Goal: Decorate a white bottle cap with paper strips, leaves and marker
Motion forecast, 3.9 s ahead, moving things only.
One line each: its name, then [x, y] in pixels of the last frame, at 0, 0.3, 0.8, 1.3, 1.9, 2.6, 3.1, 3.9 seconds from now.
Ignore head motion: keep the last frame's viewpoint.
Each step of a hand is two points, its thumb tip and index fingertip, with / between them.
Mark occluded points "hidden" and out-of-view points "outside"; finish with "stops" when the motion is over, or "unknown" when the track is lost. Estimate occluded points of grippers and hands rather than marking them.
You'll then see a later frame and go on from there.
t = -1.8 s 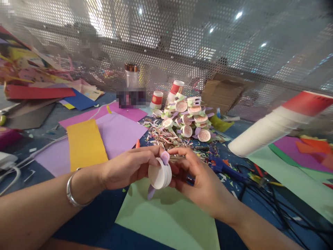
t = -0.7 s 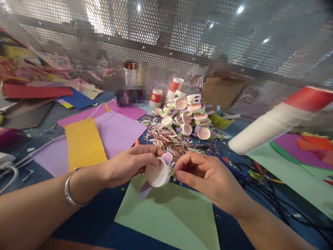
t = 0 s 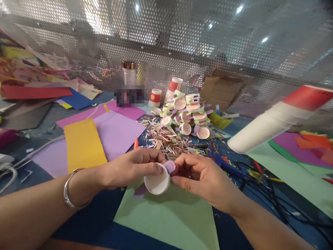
white round cap with purple tabs: [157, 179] [157, 180] [146, 148] [147, 149] [147, 150] [154, 155] [156, 156] [159, 158]
small green paper leaf: [164, 154] [162, 148] [158, 137] [159, 139] [159, 140] [165, 145] [165, 143] [171, 148]
left hand: [167, 170]/[165, 172] [169, 171]/[166, 173] [148, 144]/[146, 143] [148, 146]/[145, 144] [150, 145]/[148, 145] [154, 148]/[155, 151] [155, 148]/[161, 154] [159, 150]/[164, 155]
right hand: [168, 179]/[171, 177] [167, 185]/[170, 175] [176, 159]/[176, 160] [170, 164]/[170, 167] [172, 162]/[168, 165] [175, 164]/[175, 166] [171, 164]/[171, 162] [172, 166]/[173, 167]

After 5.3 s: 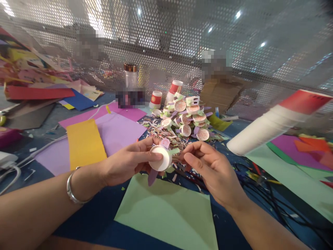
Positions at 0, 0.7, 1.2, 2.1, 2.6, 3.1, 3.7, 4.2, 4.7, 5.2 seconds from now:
white round cap with purple tabs: [160, 158] [165, 167] [170, 162] [157, 149] [161, 153] [163, 154] [164, 156] stops
blue hot glue gun: [219, 166] [219, 166] [219, 166] [220, 164] [243, 146] [242, 168] [237, 168] stops
left hand: [163, 156]/[163, 150] [168, 171]/[168, 153] [169, 166]/[163, 154] [159, 143]/[160, 148] [162, 154]/[157, 147] [162, 156]/[158, 150] stops
right hand: [183, 155]/[183, 156] [176, 161]/[175, 157] [177, 160]/[177, 154] [226, 169]/[222, 163] [223, 156]/[232, 167] [219, 175]/[224, 192] [216, 180]/[223, 194] [214, 179]/[229, 199] [210, 178]/[213, 182] [213, 178]/[222, 191]

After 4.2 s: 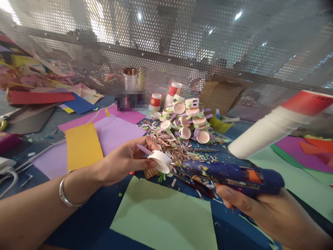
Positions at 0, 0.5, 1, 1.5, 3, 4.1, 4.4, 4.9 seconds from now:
white round cap with purple tabs: [161, 162] [160, 162] [161, 163] [161, 167] [159, 154] [154, 150] [154, 153] [155, 154]
blue hot glue gun: [237, 177] [235, 178] [235, 175] [227, 178] [249, 157] [228, 172] [221, 178] [221, 178]
left hand: [161, 164]/[155, 157] [160, 163]/[155, 155] [161, 163]/[157, 158] [159, 169]/[160, 168] [157, 155]/[155, 148] [153, 149]/[151, 145] [154, 150]/[152, 146] [154, 152]/[154, 149]
right hand: [213, 186]/[230, 208] [209, 185]/[212, 189] [212, 185]/[222, 199] [207, 190]/[203, 191] [229, 165]/[234, 169] [172, 169]/[170, 170] [170, 167]/[167, 171] [183, 159]/[181, 161]

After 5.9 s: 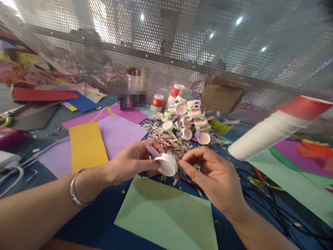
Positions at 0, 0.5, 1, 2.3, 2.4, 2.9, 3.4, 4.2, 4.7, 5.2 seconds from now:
white round cap with purple tabs: [166, 165] [166, 164] [164, 161] [160, 151] [160, 151] [160, 152] [160, 158] [162, 184] [166, 187] [166, 183]
small green paper leaf: [177, 165] [177, 164] [179, 158] [174, 147] [174, 147] [174, 147] [172, 172] [174, 201] [180, 202] [178, 198]
left hand: [167, 164]/[162, 157] [167, 165]/[162, 158] [163, 161]/[161, 153] [157, 150]/[155, 149] [157, 150]/[155, 149] [157, 151]/[156, 148] [157, 156]/[160, 152] [164, 177]/[175, 175] [166, 179]/[174, 180] [167, 174]/[172, 173]
right hand: [181, 162]/[184, 164] [179, 164]/[181, 164] [182, 159]/[182, 155] [172, 167]/[167, 172] [172, 167]/[169, 170] [172, 167]/[172, 171] [178, 161]/[176, 155] [171, 175]/[166, 159] [171, 178]/[166, 162] [177, 168]/[178, 171]

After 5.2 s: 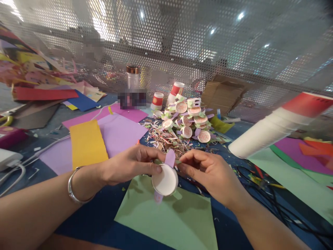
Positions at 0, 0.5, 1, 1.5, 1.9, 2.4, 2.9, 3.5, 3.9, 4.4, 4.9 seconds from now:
white round cap with purple tabs: [165, 180] [165, 179] [165, 189] [164, 190] [166, 188] [166, 177] [167, 171] [167, 170] [167, 170] [168, 161] [168, 167]
small green paper leaf: hidden hidden hidden hidden hidden hidden hidden hidden hidden [164, 174] [157, 175]
small green paper leaf: hidden hidden hidden hidden hidden hidden hidden hidden hidden [170, 174] [163, 180]
small green paper leaf: [177, 195] [177, 199] [176, 204] [175, 208] [177, 207] [179, 192] [182, 182] [182, 181] [183, 180] [184, 155] [178, 153]
small green paper leaf: [177, 162] [177, 180] [175, 186] [175, 180] [176, 174] [177, 168] [178, 162] [182, 160] [182, 160] [174, 144] [164, 150]
left hand: [166, 171]/[172, 171] [167, 171]/[169, 168] [168, 181]/[168, 178] [166, 181]/[172, 170] [166, 178]/[172, 168] [166, 169]/[169, 154] [164, 163]/[168, 150] [164, 162]/[166, 150] [164, 163]/[166, 150] [165, 159]/[163, 141] [168, 164]/[162, 161]
right hand: [177, 165]/[178, 168] [176, 187]/[182, 186] [175, 195]/[178, 192] [174, 193]/[174, 191] [175, 188]/[175, 194] [176, 172]/[179, 184] [180, 164]/[181, 179] [175, 175]/[173, 176] [178, 171]/[175, 177] [179, 163]/[178, 165] [178, 162]/[177, 166]

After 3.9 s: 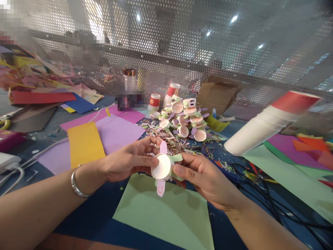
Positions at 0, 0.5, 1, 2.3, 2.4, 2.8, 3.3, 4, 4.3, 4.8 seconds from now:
white round cap with purple tabs: [161, 167] [162, 158] [163, 165] [162, 152] [163, 152] [165, 150] [179, 116] [172, 109] [172, 109] [156, 129]
small green paper leaf: hidden [160, 172] [153, 173] hidden hidden hidden hidden hidden hidden hidden
small green paper leaf: hidden [166, 172] [160, 178] hidden hidden hidden hidden hidden hidden hidden
small green paper leaf: [178, 177] [179, 153] [173, 152] hidden hidden hidden hidden hidden hidden hidden
small green paper leaf: [177, 158] [169, 143] [160, 149] hidden hidden hidden hidden hidden hidden hidden
left hand: [160, 161]/[162, 149] [161, 158]/[159, 141] [164, 162]/[159, 159] [163, 155]/[156, 151] [164, 156]/[156, 152] [165, 155]/[159, 152] [154, 138]/[151, 145] [155, 138]/[151, 146] [152, 141]/[151, 143] [153, 137]/[152, 136]
right hand: [172, 168]/[170, 174] [173, 161]/[173, 163] [173, 160]/[173, 164] [178, 152]/[177, 159] [176, 154]/[175, 160] [173, 154]/[172, 158] [185, 118]/[187, 126] [197, 98]/[198, 97] [195, 113]/[194, 118] [201, 143]/[199, 145]

